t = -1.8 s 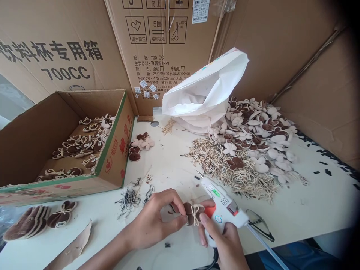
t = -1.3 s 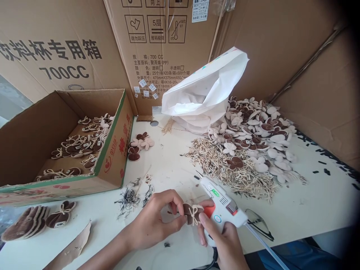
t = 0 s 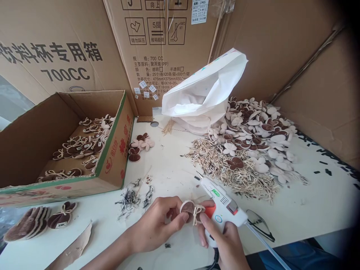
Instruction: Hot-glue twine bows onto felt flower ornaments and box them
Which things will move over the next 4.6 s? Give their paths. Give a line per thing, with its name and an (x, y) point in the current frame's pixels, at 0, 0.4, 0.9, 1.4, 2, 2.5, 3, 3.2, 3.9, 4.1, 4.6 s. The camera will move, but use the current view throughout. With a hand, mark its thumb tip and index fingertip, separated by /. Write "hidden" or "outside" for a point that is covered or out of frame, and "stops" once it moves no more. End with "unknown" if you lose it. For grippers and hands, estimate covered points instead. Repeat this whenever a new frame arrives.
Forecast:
left hand: (188, 213)/(180, 223) (181, 201)/(178, 227) (169, 185)/(174, 201) (168, 186)/(157, 209) (184, 201)/(184, 205) (186, 214)/(184, 218) (183, 203)/(178, 216) (168, 181)/(169, 204) (169, 194)/(161, 214) (165, 189)/(157, 208) (165, 181)/(161, 196)

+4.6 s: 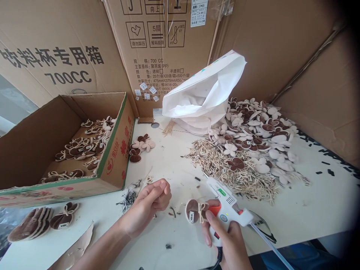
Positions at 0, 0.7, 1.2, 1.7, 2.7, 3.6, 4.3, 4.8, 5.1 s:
left hand: (165, 182)/(162, 197) (165, 179)/(166, 191) (165, 178)/(160, 196) (164, 177)/(164, 188) (161, 175)/(163, 186) (159, 173)/(161, 185) (157, 172)/(154, 190) (158, 172)/(159, 183) (157, 174)/(157, 186)

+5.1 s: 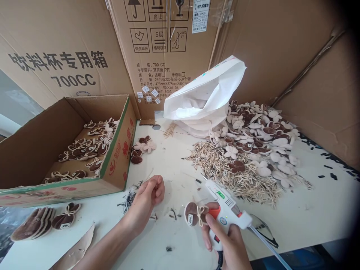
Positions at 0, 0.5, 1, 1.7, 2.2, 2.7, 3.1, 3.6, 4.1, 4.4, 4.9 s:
left hand: (158, 176)/(158, 188) (162, 176)/(162, 190) (167, 179)/(167, 190) (164, 176)/(164, 189) (171, 184)/(171, 194) (175, 190)/(170, 202) (173, 186)/(174, 200) (176, 190)/(174, 205) (175, 188)/(172, 207) (179, 191)/(176, 205) (174, 195)/(171, 210)

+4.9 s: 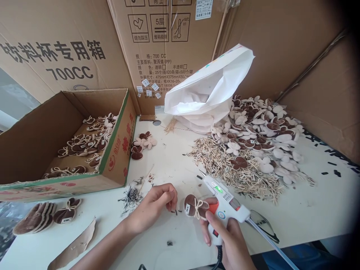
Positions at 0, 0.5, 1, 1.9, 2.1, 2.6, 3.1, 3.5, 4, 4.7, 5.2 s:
brown felt ornament with twine bow and white label: (196, 207) (197, 206) (197, 206) (197, 206) (195, 208) (194, 212) (196, 211) (196, 209) (200, 205) (197, 207) (191, 213)
left hand: (175, 191)/(172, 205) (181, 190)/(176, 207) (177, 185)/(172, 207) (186, 199)/(186, 195) (191, 208)/(190, 211) (192, 212)/(187, 229) (186, 211)/(190, 231) (188, 230)/(189, 231) (168, 200)/(178, 210) (188, 212)/(181, 211) (187, 214)/(180, 223)
right hand: (208, 205)/(204, 204) (210, 204)/(205, 204) (207, 205)/(205, 207) (208, 205)/(206, 205) (205, 207)/(205, 206) (202, 212)/(198, 214) (204, 212)/(201, 210) (206, 209)/(202, 207) (207, 205)/(207, 204) (206, 207)/(205, 207) (203, 214)/(197, 210)

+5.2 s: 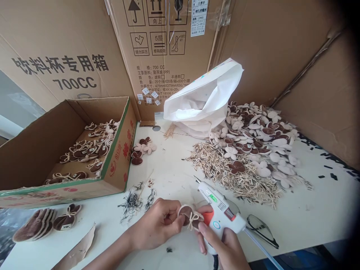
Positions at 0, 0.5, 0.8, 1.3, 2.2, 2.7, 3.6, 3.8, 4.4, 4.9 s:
left hand: (186, 219)/(179, 228) (194, 256)/(190, 240) (188, 215)/(186, 231) (185, 208)/(179, 225) (191, 233)/(197, 233) (195, 231)/(198, 233) (189, 220)/(190, 230) (187, 212)/(182, 229) (186, 205)/(182, 217) (182, 201)/(178, 225)
right hand: (201, 218)/(196, 215) (204, 215)/(203, 210) (205, 212)/(205, 210) (204, 215)/(202, 211) (202, 217)/(199, 214) (202, 218)/(198, 215) (204, 213)/(202, 211) (204, 212)/(205, 213) stops

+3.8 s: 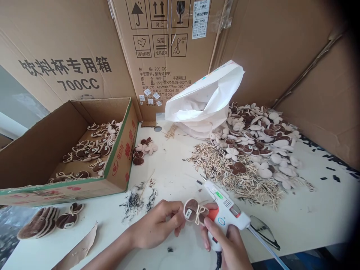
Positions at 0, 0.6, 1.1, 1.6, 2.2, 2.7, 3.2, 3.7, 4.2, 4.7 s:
left hand: (188, 212)/(182, 229) (187, 205)/(183, 218) (183, 201)/(179, 225) (190, 218)/(184, 219) (189, 226)/(183, 224) (189, 228)/(183, 226) (187, 231)/(184, 231) stops

